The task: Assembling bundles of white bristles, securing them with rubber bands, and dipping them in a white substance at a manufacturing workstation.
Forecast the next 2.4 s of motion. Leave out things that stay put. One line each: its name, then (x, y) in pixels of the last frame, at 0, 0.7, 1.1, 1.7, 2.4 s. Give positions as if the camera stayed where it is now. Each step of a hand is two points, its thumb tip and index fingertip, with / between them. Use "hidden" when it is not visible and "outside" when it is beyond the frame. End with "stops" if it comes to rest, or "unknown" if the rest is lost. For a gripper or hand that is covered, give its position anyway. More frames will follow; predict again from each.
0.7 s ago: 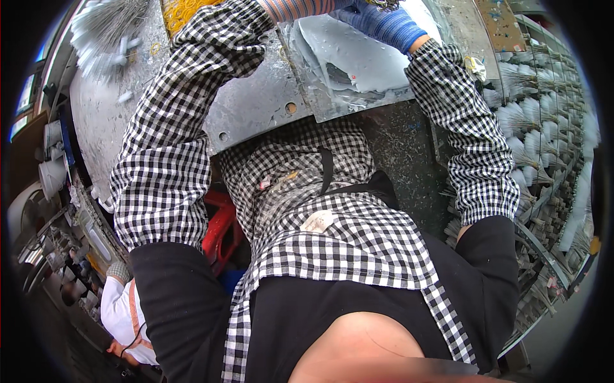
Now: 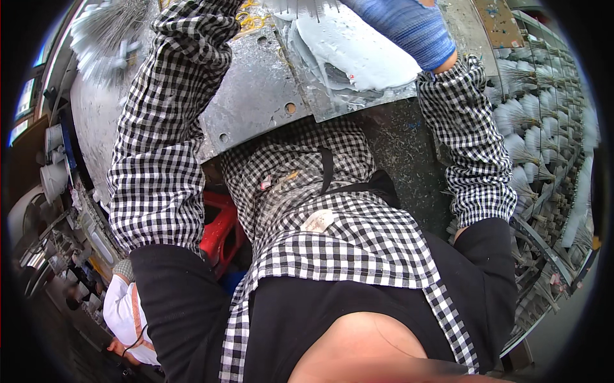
rubber-banded bundle of white bristle brushes: (307, 7) outside outside (192, 90) (80, 151)
left hand: outside outside outside (143, 88)/(160, 68) (58, 141)/(55, 132)
right hand: outside (338, 12)/(341, 4) (342, 18)/(346, 13) (127, 6)/outside (98, 77)/(98, 46)

